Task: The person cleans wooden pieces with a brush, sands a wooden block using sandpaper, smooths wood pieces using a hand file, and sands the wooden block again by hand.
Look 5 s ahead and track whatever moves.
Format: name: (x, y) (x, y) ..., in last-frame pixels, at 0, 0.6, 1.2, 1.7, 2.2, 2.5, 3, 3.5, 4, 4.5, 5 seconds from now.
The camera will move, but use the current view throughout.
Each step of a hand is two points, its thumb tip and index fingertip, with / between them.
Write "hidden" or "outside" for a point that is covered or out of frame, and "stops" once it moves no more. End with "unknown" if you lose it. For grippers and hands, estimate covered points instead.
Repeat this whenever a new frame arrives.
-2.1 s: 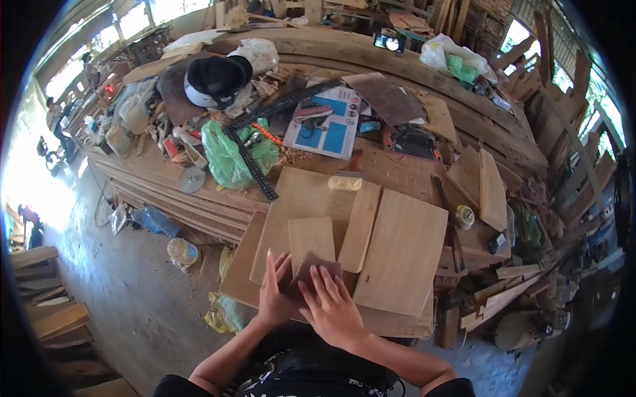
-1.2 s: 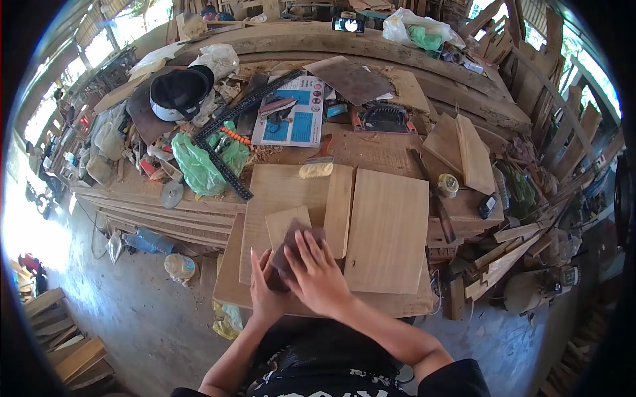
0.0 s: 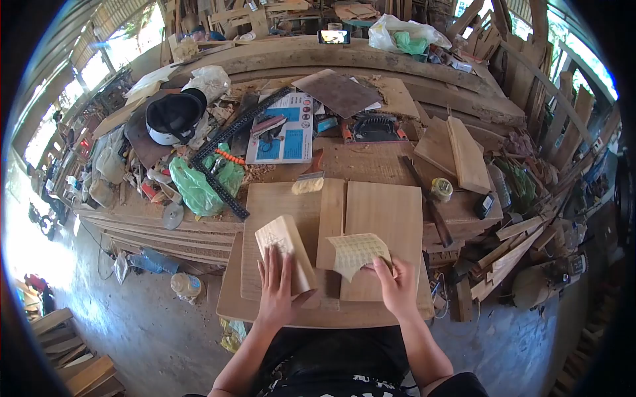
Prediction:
small brown sandpaper piece: (358, 253) (281, 239) (279, 245) (294, 258) (286, 257) (284, 231) (280, 220) (282, 224) (286, 254) (286, 266) (287, 262)
left hand: (312, 292)/(286, 254) (301, 295)/(279, 266) (297, 291)/(282, 261) (300, 293)/(265, 249) (279, 295)/(260, 254) (284, 294)/(263, 252) (285, 293)/(262, 252) (283, 293)/(265, 254) stops
right hand: (374, 261)/(367, 252) (282, 276)/(279, 249) (280, 276)/(282, 250) (287, 284)/(292, 252) (279, 289)/(274, 268) (274, 267)/(275, 244) (274, 247)/(272, 229) (278, 258)/(275, 240) (281, 289)/(280, 269) (286, 302)/(282, 281) (280, 298)/(281, 275)

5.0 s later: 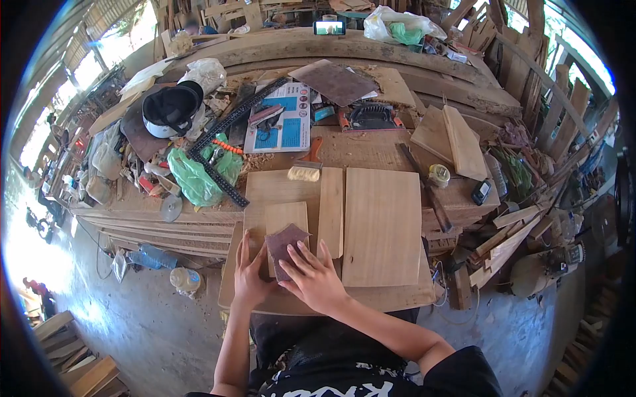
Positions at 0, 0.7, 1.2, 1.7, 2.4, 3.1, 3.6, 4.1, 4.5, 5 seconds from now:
small brown sandpaper piece: (288, 248) (289, 248) (289, 248) (289, 247) (287, 246) (287, 235) (283, 229) (283, 229) (282, 252) (294, 237)
right hand: (282, 284)/(283, 261) (280, 281)/(283, 261) (281, 282)/(284, 260) (281, 281)/(284, 260) (277, 274)/(285, 256) (270, 250)/(288, 253) (272, 230)/(286, 233) (273, 236)/(289, 239) (279, 266)/(296, 258) (436, 213)/(444, 203)

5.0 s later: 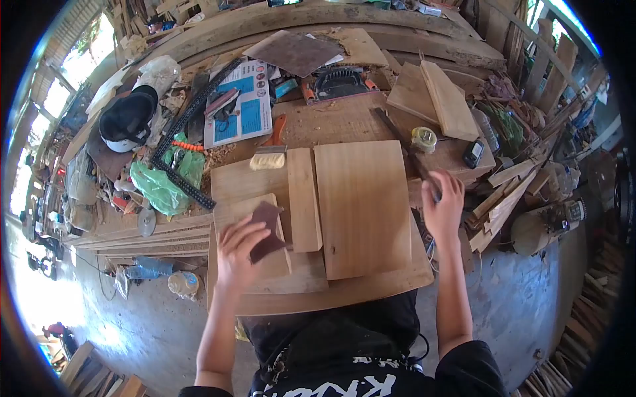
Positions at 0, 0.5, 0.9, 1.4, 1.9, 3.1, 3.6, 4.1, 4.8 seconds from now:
small brown sandpaper piece: (266, 232) (316, 122) stops
metal hand file with dark handle: (410, 154) (410, 153) (405, 207) (397, 241) (399, 254) (398, 268) (387, 240) (390, 230) (393, 236)
left hand: (268, 249)/(266, 232) (317, 157)/(303, 112) (351, 224)/(337, 186) stops
right hand: (424, 185)/(433, 172) (422, 180)/(427, 181) (428, 252)/(437, 223) (410, 289)/(415, 259) (412, 309)/(419, 278) (415, 301)/(407, 302) (400, 284)/(406, 263) (399, 271)/(405, 240) (404, 281)/(409, 251)

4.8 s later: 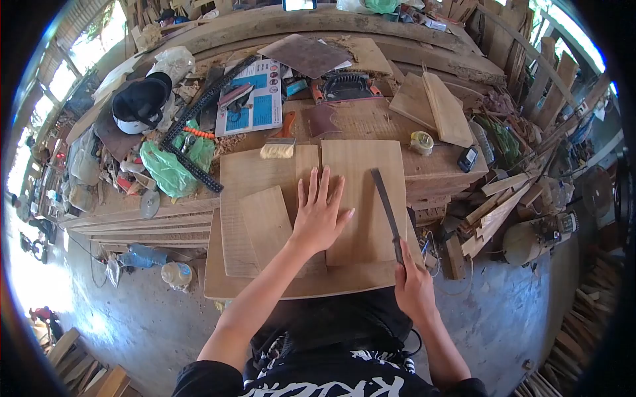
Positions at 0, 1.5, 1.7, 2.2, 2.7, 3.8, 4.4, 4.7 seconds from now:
metal hand file with dark handle: (392, 222) (393, 235) (381, 205) (389, 240) (388, 202) (392, 236) (357, 237) (355, 225)
left hand: (349, 211)/(340, 177) (349, 213)/(340, 179) (347, 213)/(339, 178) (348, 212)/(340, 180) (348, 214)/(340, 181) (349, 215)/(336, 181) (373, 320)/(383, 270) (364, 305)/(383, 274)
right hand: (400, 268)/(405, 240) (396, 281)/(407, 249) (382, 248)/(392, 216) (394, 288)/(404, 256) (389, 241)/(400, 211) (384, 282)/(402, 250) (361, 276)/(363, 245) (366, 266)/(367, 237)

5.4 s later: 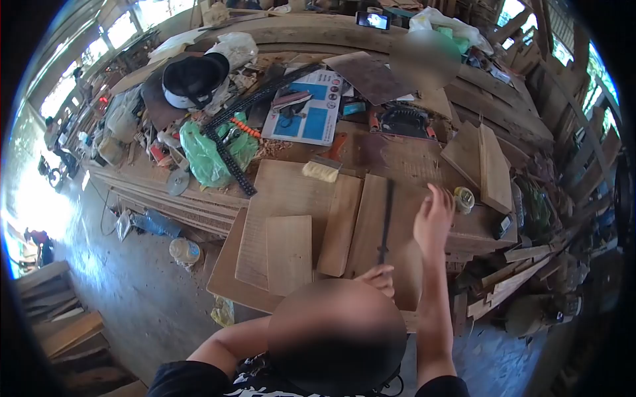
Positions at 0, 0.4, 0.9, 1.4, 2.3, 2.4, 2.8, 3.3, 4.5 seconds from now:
metal hand file with dark handle: (385, 236) (377, 249) (366, 255) (364, 265) (350, 270) (349, 270) (343, 272) (332, 282) (291, 324)
narrow wooden piece: (340, 225) (340, 225) (340, 225) (340, 225) (340, 225) (340, 225) (337, 236) (329, 232) (303, 252)
left hand: (381, 317)/(381, 308) (366, 339)/(366, 331) (359, 342)/(357, 336) (355, 355)/(355, 346) (356, 356)/(352, 349) (354, 358)/(350, 351) (349, 359)/(346, 354) (341, 376)/(338, 369) (301, 393)/(293, 383)
right hand: (425, 200)/(428, 186) (419, 199)/(424, 184) (418, 197)/(423, 185) (417, 197)/(423, 185) (417, 195)/(424, 184) (415, 196)/(423, 184) (415, 196)/(423, 184) (416, 195)/(421, 183) (341, 286)/(357, 256)

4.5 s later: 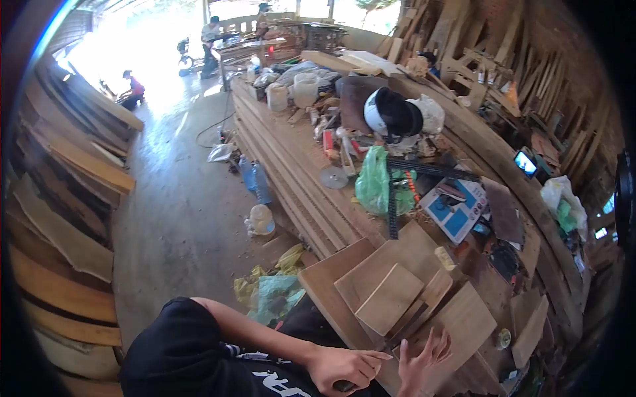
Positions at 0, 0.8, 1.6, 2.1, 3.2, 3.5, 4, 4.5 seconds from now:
metal hand file with dark handle: (393, 343) (404, 316) (419, 317) (434, 312) (448, 305) (439, 318) (432, 316) (434, 315)
narrow wooden piece: (424, 303) (434, 295) (442, 292) stops
left hand: outside/(346, 387) (354, 380)/(355, 375) (375, 372)/(382, 367) (399, 365)/(403, 359) (417, 357)/(418, 352) (402, 367)/(405, 363) (395, 363)/(400, 358) (395, 364)/(401, 358)
right hand: (406, 343)/(434, 329) (406, 335)/(428, 321) (395, 338)/(411, 324) (393, 337)/(408, 322) (390, 339)/(409, 322) (365, 365)/(378, 351) (333, 379)/(342, 360) (327, 391)/(347, 369)

